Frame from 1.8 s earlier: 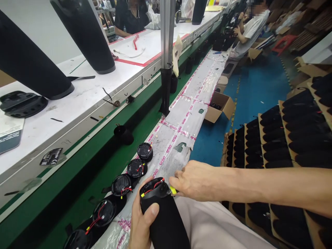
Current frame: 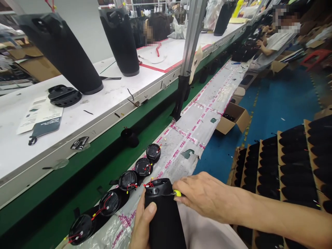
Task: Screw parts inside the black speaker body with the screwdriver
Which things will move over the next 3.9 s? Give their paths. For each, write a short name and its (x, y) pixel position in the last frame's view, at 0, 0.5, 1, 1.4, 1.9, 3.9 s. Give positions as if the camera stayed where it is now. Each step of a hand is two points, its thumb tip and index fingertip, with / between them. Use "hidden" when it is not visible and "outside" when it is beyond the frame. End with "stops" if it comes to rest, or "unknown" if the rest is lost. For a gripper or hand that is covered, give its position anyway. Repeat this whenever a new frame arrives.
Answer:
yellow and black utility knife: (178, 194) (180, 192) (181, 193) (180, 195) (179, 187) (177, 189)
left hand: (152, 197)/(155, 182) (160, 197)/(158, 180) (163, 200)/(153, 184) (165, 198)/(152, 184) (163, 194)/(158, 179) unknown
right hand: (177, 199)/(181, 195) (177, 197)/(182, 190) (179, 200)/(186, 195) (193, 195)/(191, 201) (174, 195)/(182, 186) (172, 198)/(172, 191)

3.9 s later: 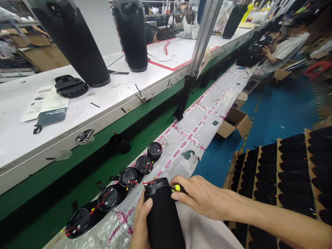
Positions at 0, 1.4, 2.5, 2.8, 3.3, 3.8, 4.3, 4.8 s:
black cylindrical speaker body: hidden (172, 217) (166, 197) (164, 204) (168, 212) (169, 213) (170, 210) (172, 211)
yellow and black utility knife: (179, 188) (222, 159) (183, 186) (185, 197) (182, 193) (185, 193) (181, 192) (186, 191)
right hand: (175, 197)/(174, 189) (195, 179)/(189, 178) (176, 209)/(168, 177) (186, 218)/(179, 198) (175, 203)/(184, 193) (179, 198)/(187, 189) (176, 198)/(183, 187) (180, 196)/(189, 189)

